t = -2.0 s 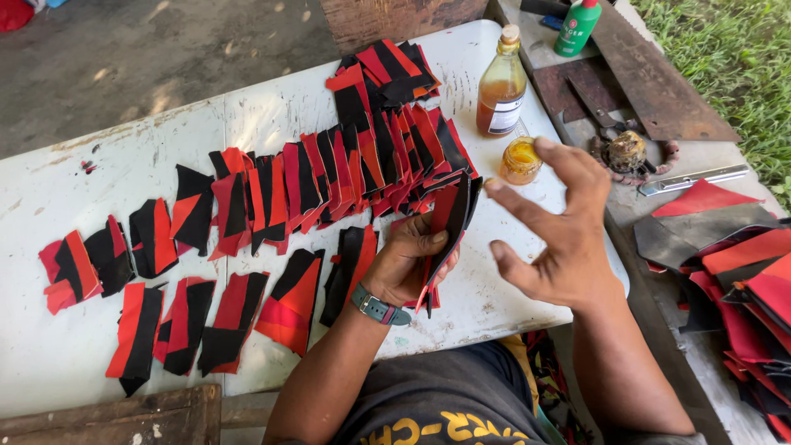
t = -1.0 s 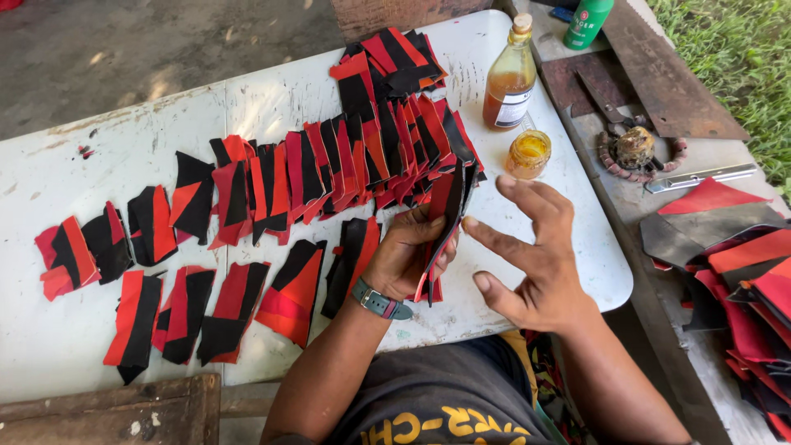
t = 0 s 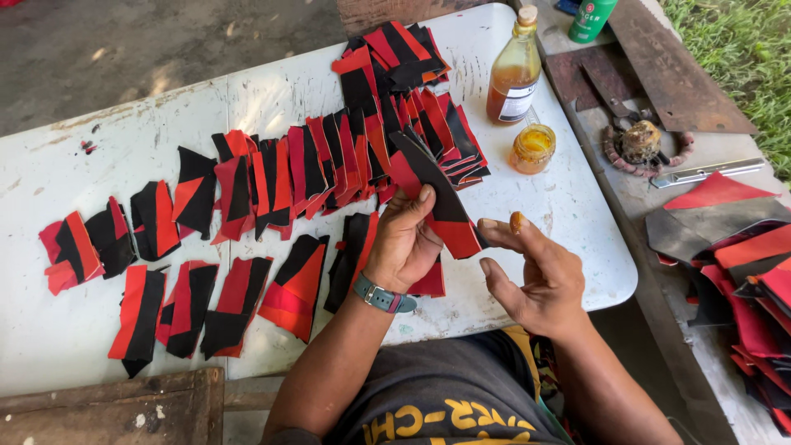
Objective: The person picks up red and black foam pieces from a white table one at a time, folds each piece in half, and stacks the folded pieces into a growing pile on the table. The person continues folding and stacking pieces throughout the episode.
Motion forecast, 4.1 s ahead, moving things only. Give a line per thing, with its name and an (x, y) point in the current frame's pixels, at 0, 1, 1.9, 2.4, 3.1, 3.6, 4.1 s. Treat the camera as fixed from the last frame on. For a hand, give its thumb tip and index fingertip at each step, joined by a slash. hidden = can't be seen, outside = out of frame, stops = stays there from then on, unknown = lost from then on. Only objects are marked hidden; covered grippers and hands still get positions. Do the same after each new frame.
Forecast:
red, orange and black patchwork foam piece: (435, 195) (437, 201) (428, 209) (437, 205) (451, 210) (443, 198) (439, 204)
left hand: (427, 193)/(430, 180) (434, 208)/(429, 189) (437, 220)/(435, 200) (437, 214)/(444, 195) (446, 213)/(455, 195) (441, 212)/(448, 199) (439, 209)/(446, 194)
right hand: (481, 264)/(514, 211) (478, 242)/(501, 197) (491, 268)/(497, 194) (521, 182)/(528, 148) (503, 268)/(492, 201) (486, 281)/(473, 228) (470, 279)/(468, 229)

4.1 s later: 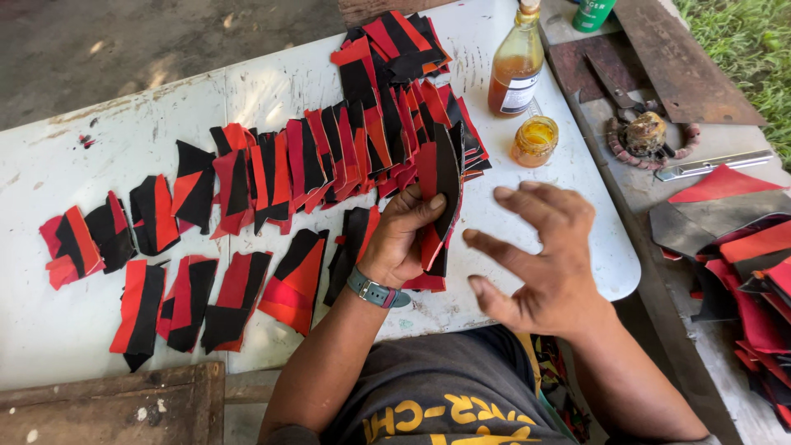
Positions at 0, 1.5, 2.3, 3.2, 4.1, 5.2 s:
red, orange and black patchwork foam piece: (440, 195) (415, 179) (415, 186) (405, 186) (406, 195) (409, 206)
left hand: (440, 200)/(447, 185) (428, 201)/(427, 178) (432, 215)/(427, 184) (419, 215)/(417, 190) (417, 221)/(415, 194) (413, 212)/(414, 186)
right hand: (472, 272)/(469, 220) (487, 248)/(487, 201) (514, 190)/(527, 150) (464, 309)/(453, 263) (470, 317)/(451, 259) (462, 271)/(451, 223)

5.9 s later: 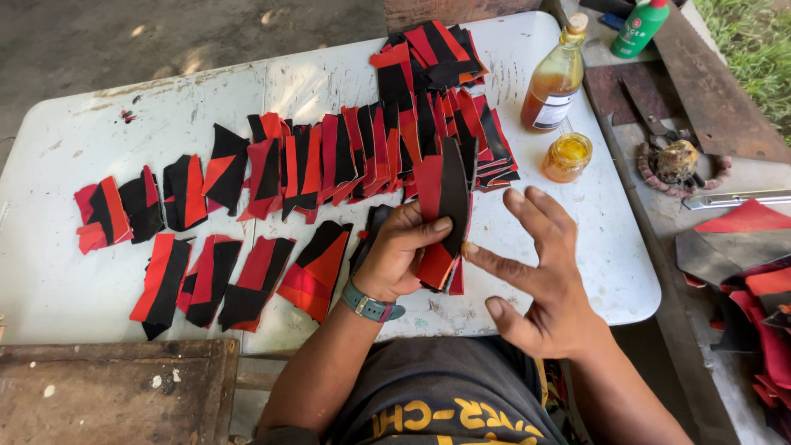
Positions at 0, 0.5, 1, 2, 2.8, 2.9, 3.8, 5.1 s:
red, orange and black patchwork foam piece: (445, 210) (270, 175) (104, 261) (106, 302) stops
black and red striped foam piece: (394, 74) (394, 74) (394, 74) (398, 68) (402, 78) (402, 76) (473, 180) (473, 170)
left hand: (446, 224)/(458, 210) (256, 189)/(255, 164) (98, 276)/(71, 262) (400, 29)/(391, 26) (431, 50)/(404, 47) (430, 55)/(408, 44) (458, 154)/(467, 148) (476, 170)/(474, 154)
right hand: (490, 297)/(472, 240) (556, 253)/(582, 190) (499, 233)/(523, 172) (542, 236)/(579, 182) (562, 247)/(594, 209) (561, 246)/(593, 208) (497, 173)/(553, 84) (513, 210)/(569, 164)

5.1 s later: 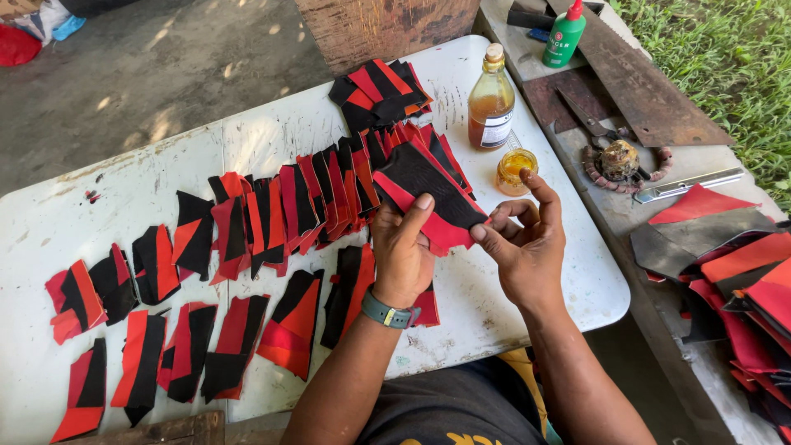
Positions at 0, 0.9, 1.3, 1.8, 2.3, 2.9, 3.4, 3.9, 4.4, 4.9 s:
black and red striped foam piece: (429, 198) (510, 269) (458, 258) (466, 259) (498, 256) (453, 277) (454, 282) (449, 276) (442, 263) (440, 246)
left hand: (427, 201)/(424, 185) (539, 287)/(540, 281) (468, 220)/(473, 197) (466, 207)/(467, 198) (536, 267)/(545, 265) (462, 228)/(464, 213) (462, 230)/(463, 215) (454, 223)/(457, 210) (445, 212)/(445, 201) (451, 239)/(451, 209)
right hand: (473, 232)/(519, 178) (514, 200)/(514, 169) (550, 231)/(557, 199) (497, 238)/(525, 186) (677, 272)/(696, 223) (519, 283)/(503, 226) (498, 285)/(494, 229) (487, 290)/(486, 236) (486, 301)/(487, 255) (475, 269)/(505, 204)

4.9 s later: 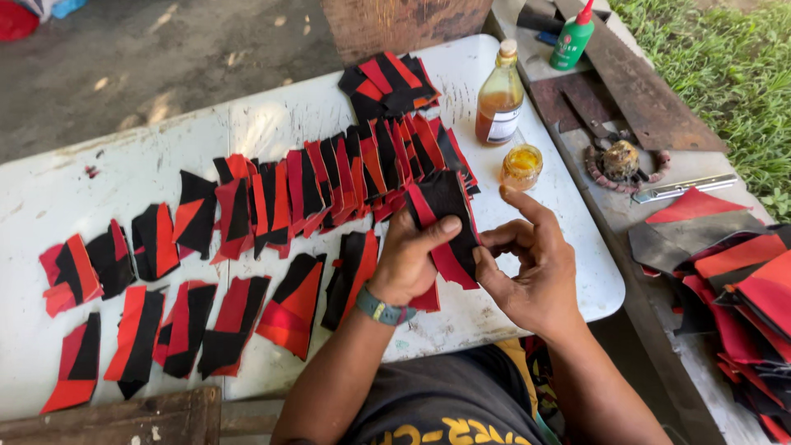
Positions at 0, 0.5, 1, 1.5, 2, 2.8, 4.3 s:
black and red striped foam piece: (445, 229) (439, 241) (421, 228) (431, 224) (441, 222) (444, 197) (423, 210)
left hand: (456, 222)/(458, 193) (444, 228)/(452, 204) (424, 218)/(429, 197) (435, 213)/(441, 190) (445, 211)/(452, 192) (443, 215)/(442, 189) (436, 227)/(433, 194)
right hand: (479, 253)/(511, 190) (469, 274)/(476, 219) (518, 193)/(523, 160) (537, 208)/(541, 179) (492, 282)/(478, 235) (471, 247)/(508, 182) (476, 275)/(467, 225)

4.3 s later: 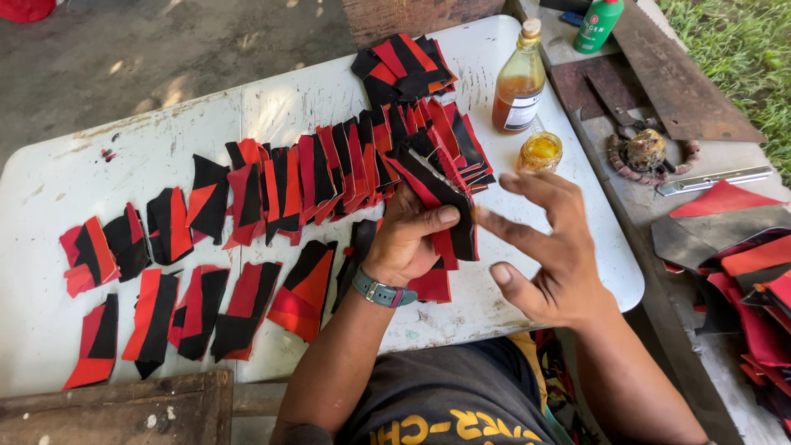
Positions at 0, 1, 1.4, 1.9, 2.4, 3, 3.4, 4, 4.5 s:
black and red striped foam piece: (439, 198) (438, 184) (427, 182) (429, 190) (440, 187) (443, 187) (445, 193) (443, 200) (445, 207)
left hand: (452, 215)/(450, 181) (448, 198)/(449, 172) (441, 195)/(443, 171) (444, 206)/(444, 184) (454, 199)/(451, 173) (455, 200)/(455, 171) (457, 209)/(458, 177) (455, 212)/(458, 184) (453, 227)/(456, 194)
right hand: (495, 266)/(486, 214) (524, 231)/(512, 176) (533, 192)/(546, 147) (533, 188)/(540, 154) (546, 232)/(542, 195) (515, 287)/(499, 242) (506, 285)/(499, 228) (506, 306)/(486, 248) (513, 267)/(496, 208)

